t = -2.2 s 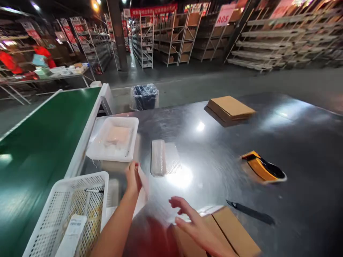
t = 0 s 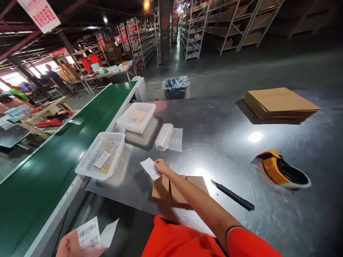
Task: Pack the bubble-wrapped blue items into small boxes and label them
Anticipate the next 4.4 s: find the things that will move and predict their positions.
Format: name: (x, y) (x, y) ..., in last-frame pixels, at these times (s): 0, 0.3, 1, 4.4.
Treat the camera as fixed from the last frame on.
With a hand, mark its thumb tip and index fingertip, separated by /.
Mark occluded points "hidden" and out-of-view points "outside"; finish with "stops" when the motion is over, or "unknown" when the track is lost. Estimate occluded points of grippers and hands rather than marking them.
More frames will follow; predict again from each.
shipping label strip: (92, 236) (118, 219) (166, 210) hidden
small white paper slip: (150, 168) (130, 156) stops
left hand: (77, 230)/(76, 235) (108, 210)/(111, 214) (169, 207)/(172, 209) unknown
right hand: (153, 163)/(153, 165) (129, 183)/(132, 185) (173, 186)/(176, 172) (187, 193)/(185, 180)

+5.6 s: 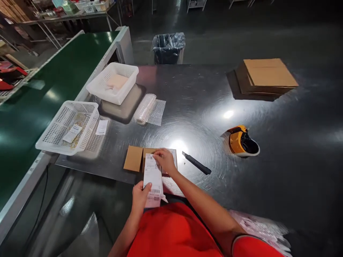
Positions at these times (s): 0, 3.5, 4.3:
shipping label strip: (153, 181) (124, 185) (132, 177)
right hand: (153, 156)/(153, 158) (124, 172)/(125, 173) (137, 144)/(136, 147)

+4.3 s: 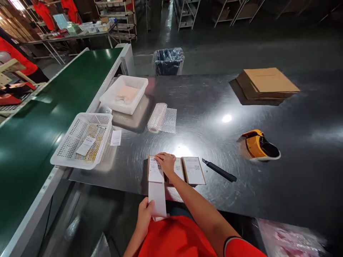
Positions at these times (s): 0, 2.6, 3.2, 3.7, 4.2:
shipping label strip: (156, 191) (107, 195) hidden hidden hidden
left hand: (155, 199)/(155, 204) (93, 197)/(97, 188) (165, 200)/(176, 200) (155, 174)/(152, 167) (151, 183)/(154, 163)
right hand: (156, 154)/(154, 158) (143, 166)/(148, 156) (180, 176)/(174, 175) unknown

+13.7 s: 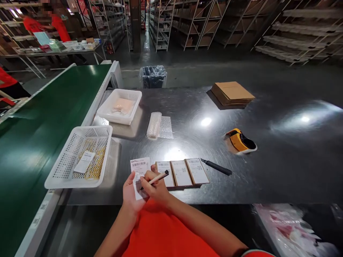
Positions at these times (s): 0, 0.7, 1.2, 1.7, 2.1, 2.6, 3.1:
small white paper slip: (140, 176) (140, 177) (140, 177) (87, 162) (91, 161) stops
white pen with black tip: (154, 179) (155, 179) (154, 179) (184, 179) (151, 178) (92, 158) (92, 158)
left hand: (137, 172)/(147, 166) (137, 173)/(146, 167) (138, 173)/(147, 167) (92, 167)/(95, 167) (158, 185)/(152, 191) (98, 170)/(95, 171) (158, 183)/(149, 171)
right hand: (140, 178)/(150, 185) (141, 178)/(150, 185) (142, 177)/(150, 185) (173, 166)/(170, 168) (149, 181)/(147, 168) (186, 176)/(187, 163) (189, 169)/(194, 162)

